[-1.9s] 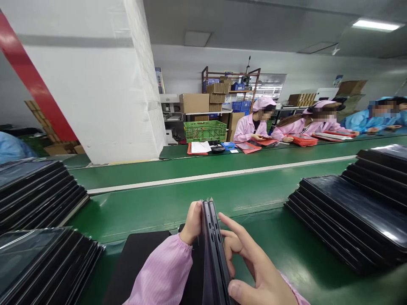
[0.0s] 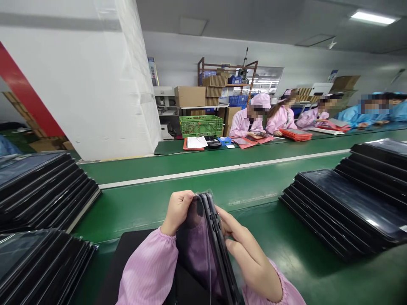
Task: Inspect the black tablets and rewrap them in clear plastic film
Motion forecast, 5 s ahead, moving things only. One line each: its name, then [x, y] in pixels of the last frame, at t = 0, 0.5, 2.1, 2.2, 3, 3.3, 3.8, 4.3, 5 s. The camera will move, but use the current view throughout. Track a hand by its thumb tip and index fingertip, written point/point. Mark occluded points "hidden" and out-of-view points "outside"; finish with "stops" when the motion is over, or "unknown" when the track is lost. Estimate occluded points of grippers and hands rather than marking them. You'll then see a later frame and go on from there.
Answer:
black tablet in clear film: [200, 250] [201, 249] [203, 250] [202, 253] [205, 259] [196, 253] [195, 253] [191, 262] hidden
black tablet in clear film: [221, 246] [223, 247] [219, 248] [222, 249] [217, 241] [207, 244] [206, 247] [204, 253] [199, 259]
left hand: [194, 190]/[189, 207] [194, 190]/[191, 205] [195, 201]/[203, 211] [197, 202]/[205, 212] [178, 191]/[187, 202] [173, 175]/[177, 193] [176, 181]/[178, 195] [177, 183]/[187, 193] [147, 220]/[183, 219]
right hand: [225, 235]/[209, 205] [227, 236]/[210, 204] [207, 263]/[206, 206] [204, 269]/[205, 210] [225, 300]/[212, 237] outside/[198, 261] outside/[193, 258] outside/[204, 256] [212, 243]/[208, 241]

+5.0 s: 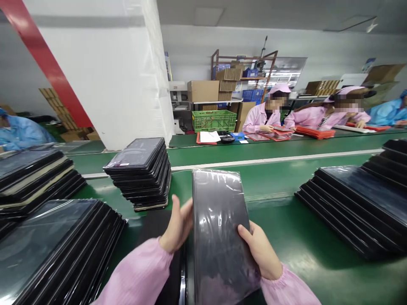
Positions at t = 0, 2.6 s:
black tablet in clear film: [221, 236] [214, 253]
right hand: [234, 223]/[228, 223] [266, 255]/[259, 253]

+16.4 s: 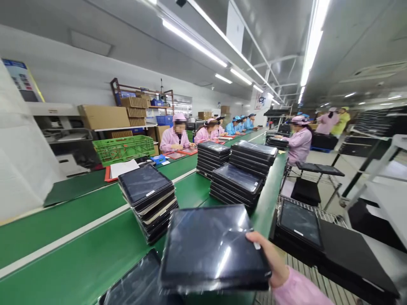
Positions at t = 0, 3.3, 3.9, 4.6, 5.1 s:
right hand: [244, 233]/[234, 226] [154, 282]/[151, 254] outside/[87, 302] [78, 302]/[97, 298] [84, 300]/[101, 297]

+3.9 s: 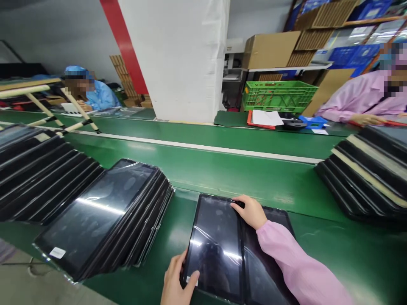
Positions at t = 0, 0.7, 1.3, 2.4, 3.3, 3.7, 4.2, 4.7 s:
clear plastic film sheet: [216, 247] [220, 246] [218, 246] hidden [209, 239] [204, 235] [187, 210] [184, 213]
left hand: [190, 268]/[188, 251] [186, 279]/[187, 251] [187, 270]/[188, 244] [191, 227]/[185, 225] [196, 216]/[192, 208] [195, 218]/[194, 205] stops
right hand: [231, 203]/[230, 202] [240, 203]/[243, 209] [243, 205]/[245, 211] unknown

